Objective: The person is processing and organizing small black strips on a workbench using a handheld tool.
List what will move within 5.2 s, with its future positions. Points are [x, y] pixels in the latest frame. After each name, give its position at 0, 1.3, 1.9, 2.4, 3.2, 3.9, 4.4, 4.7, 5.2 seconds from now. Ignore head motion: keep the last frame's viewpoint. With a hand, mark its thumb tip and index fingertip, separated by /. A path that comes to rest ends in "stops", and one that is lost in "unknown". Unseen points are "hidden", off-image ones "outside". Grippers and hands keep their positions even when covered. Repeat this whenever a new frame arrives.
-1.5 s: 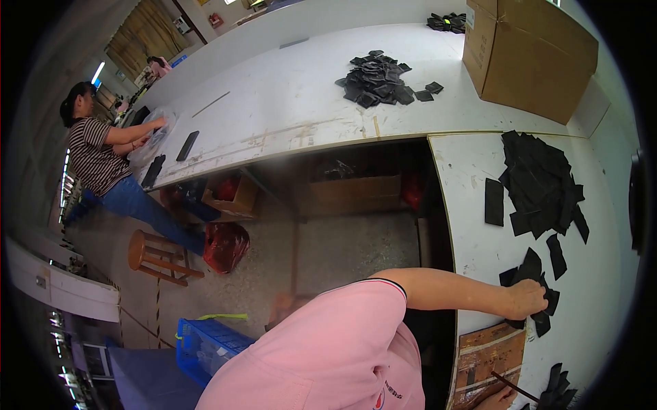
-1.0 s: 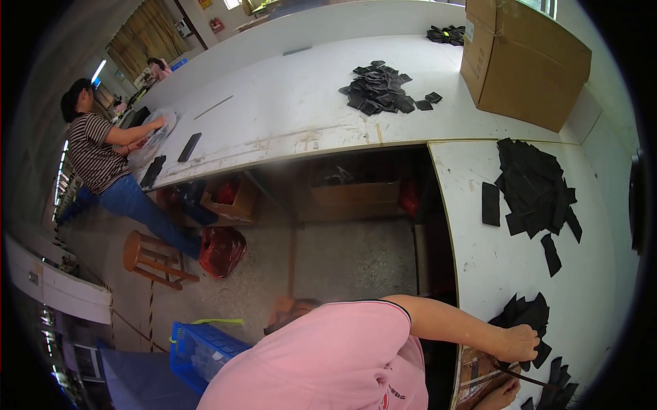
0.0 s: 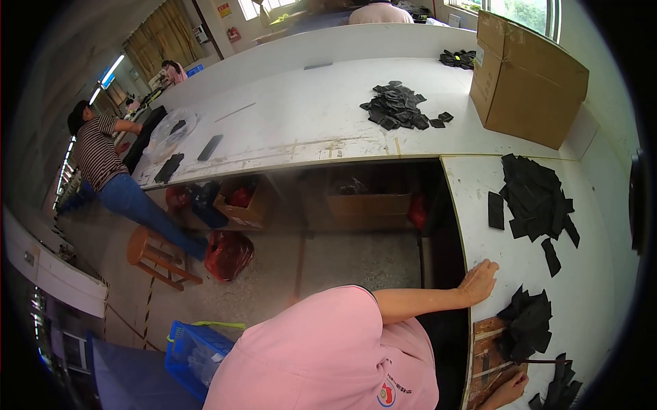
black fabric sleeve: hidden hidden hidden hidden hidden hidden [504, 302] [533, 274] [511, 328]
left hand: [492, 282]/[497, 270] [482, 268]/[485, 262] [481, 266]/[483, 261] [487, 269]/[489, 265] [496, 275]/[496, 272] [478, 272]/[482, 268] [508, 290]/[501, 281] [514, 273]/[516, 272] [493, 325]/[511, 312]
right hand: [523, 370]/[521, 376] [523, 368]/[521, 373] [527, 367]/[531, 361] [507, 391]/[518, 381] [520, 380]/[519, 382] [511, 380]/[505, 383] [513, 375]/[508, 378] [511, 379]/[506, 379] [521, 332]/[519, 325]

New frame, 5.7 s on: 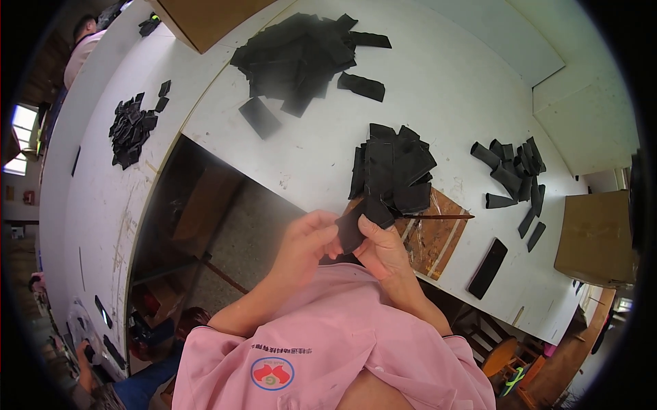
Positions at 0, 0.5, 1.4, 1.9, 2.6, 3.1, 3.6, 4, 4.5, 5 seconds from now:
black fabric sleeve: [352, 228] [356, 218] [341, 217] [333, 207] [343, 232] [351, 215] [355, 199] [360, 196] [378, 215] [383, 240]
left hand: [333, 228]/[340, 223] [342, 223]/[343, 224] [338, 213]/[334, 215] [338, 214]/[334, 220] [339, 228]/[336, 230] [343, 211]/[340, 217] [346, 202]/[346, 192] [344, 198]/[343, 190] [373, 230]/[382, 200] [379, 236]/[385, 224]
right hand: [365, 219]/[359, 211] [358, 213]/[351, 214] [349, 205]/[354, 212] [353, 203]/[359, 214] [344, 211]/[354, 223] [353, 206]/[355, 213] [362, 199]/[363, 196] [369, 193]/[358, 196] [385, 210]/[375, 209] [399, 236]/[402, 237]

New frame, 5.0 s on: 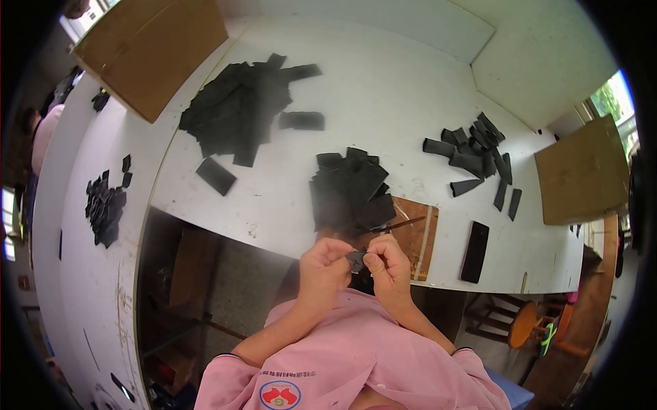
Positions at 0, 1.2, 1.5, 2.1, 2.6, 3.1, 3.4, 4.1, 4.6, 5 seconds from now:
black fabric sleeve: [355, 262] [367, 217] [366, 216] [367, 224] [378, 226] [361, 229] [416, 185] [461, 142] stops
black fabric sleeve: hidden hidden hidden hidden hidden hidden [381, 211] [364, 221] [341, 270] [344, 277]
left hand: [351, 260]/[352, 247] [373, 210]/[387, 196] [381, 221]/[381, 205] [394, 223]/[395, 215] [414, 231]/[414, 220] [373, 213]/[385, 212] [366, 212]/[369, 205] [347, 219]/[349, 213] [317, 279]/[317, 263] [319, 293]/[319, 282]
right hand: [369, 254]/[373, 255] [394, 206]/[392, 221] [389, 210]/[386, 220] [386, 235]/[396, 233] [385, 234]/[386, 226] [379, 237]/[394, 237] [421, 202]/[414, 213] [389, 253]/[371, 263] [343, 264]/[340, 259] [346, 266]/[342, 266]

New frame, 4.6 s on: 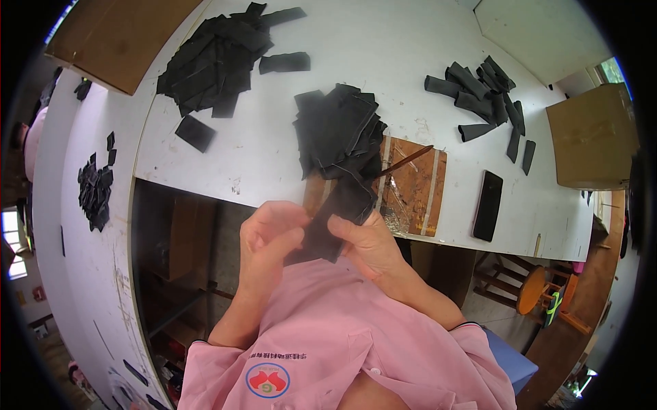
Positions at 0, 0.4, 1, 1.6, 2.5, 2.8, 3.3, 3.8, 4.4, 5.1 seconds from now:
black fabric sleeve: [331, 223] [335, 232] [319, 236] [313, 237] [331, 242] [363, 253] [364, 252] [397, 144] [387, 156] [402, 150]
left hand: [301, 236]/[300, 216] [306, 253]/[306, 239] [303, 250]/[301, 247] [304, 253]/[300, 250] [323, 258]/[318, 242] [351, 288]/[357, 266] [357, 245]/[356, 238] [374, 131]/[390, 118] [377, 149]/[377, 128] [425, 167]/[420, 160]
right hand: [332, 217]/[330, 211] [337, 219]/[332, 219] [342, 236]/[346, 233] [327, 236]/[330, 234] [343, 230]/[333, 221] [360, 235]/[348, 225] [374, 245]/[375, 250] [413, 132]/[411, 152] [388, 147]/[385, 160] [395, 171]/[398, 159]

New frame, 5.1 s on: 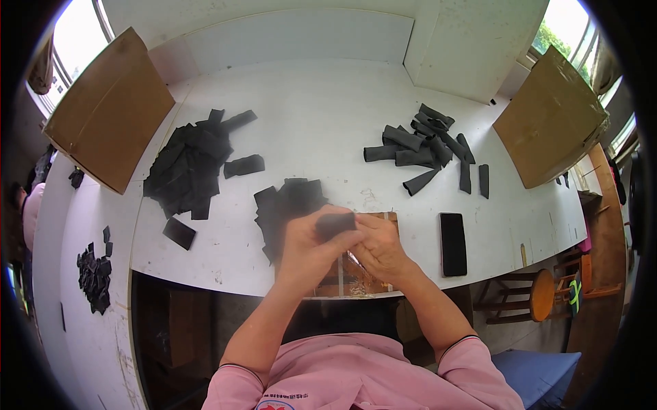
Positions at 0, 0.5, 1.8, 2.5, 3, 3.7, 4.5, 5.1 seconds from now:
black fabric sleeve: [336, 224] [327, 228] [323, 232] hidden hidden hidden hidden hidden
black fabric sleeve: hidden hidden hidden [290, 208] [293, 277] [341, 328] [345, 315] [326, 300]
left hand: [354, 234]/[350, 229] [304, 218]/[314, 213] [301, 212]/[313, 215] [298, 217]/[291, 218] [277, 273]/[286, 265] [323, 317]/[328, 312] [327, 317]/[326, 312] [321, 301]/[316, 285]
right hand: [337, 243]/[339, 233] [330, 244]/[348, 242] [327, 247]/[345, 250] [451, 302]/[438, 309] [361, 309]/[362, 308] [353, 333]/[356, 327] [339, 316]/[350, 298] [336, 303]/[336, 299]

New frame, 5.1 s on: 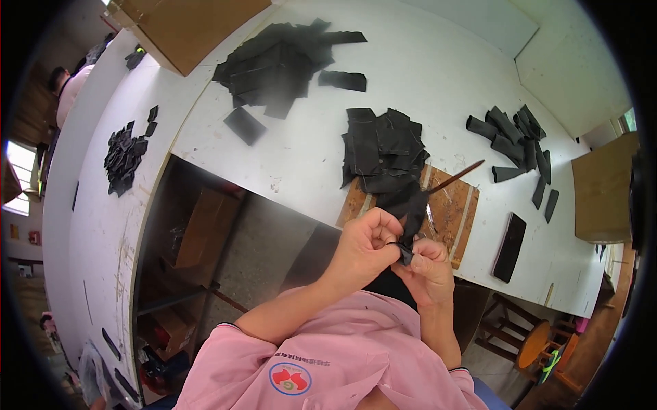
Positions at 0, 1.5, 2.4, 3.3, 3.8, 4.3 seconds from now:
black fabric sleeve: [406, 249] [459, 263] [472, 161] [462, 183] [463, 192] [444, 179]
left hand: [399, 249]/[402, 228] [446, 290]/[472, 266] [467, 159]/[470, 150] [449, 180]/[454, 169] [479, 202]/[478, 195] [445, 160]/[455, 159]
right hand: [415, 256]/[416, 252] [449, 193]/[434, 188] [472, 163]/[454, 162] [448, 201]/[459, 179] [443, 197]/[445, 185] [435, 197]/[446, 197]

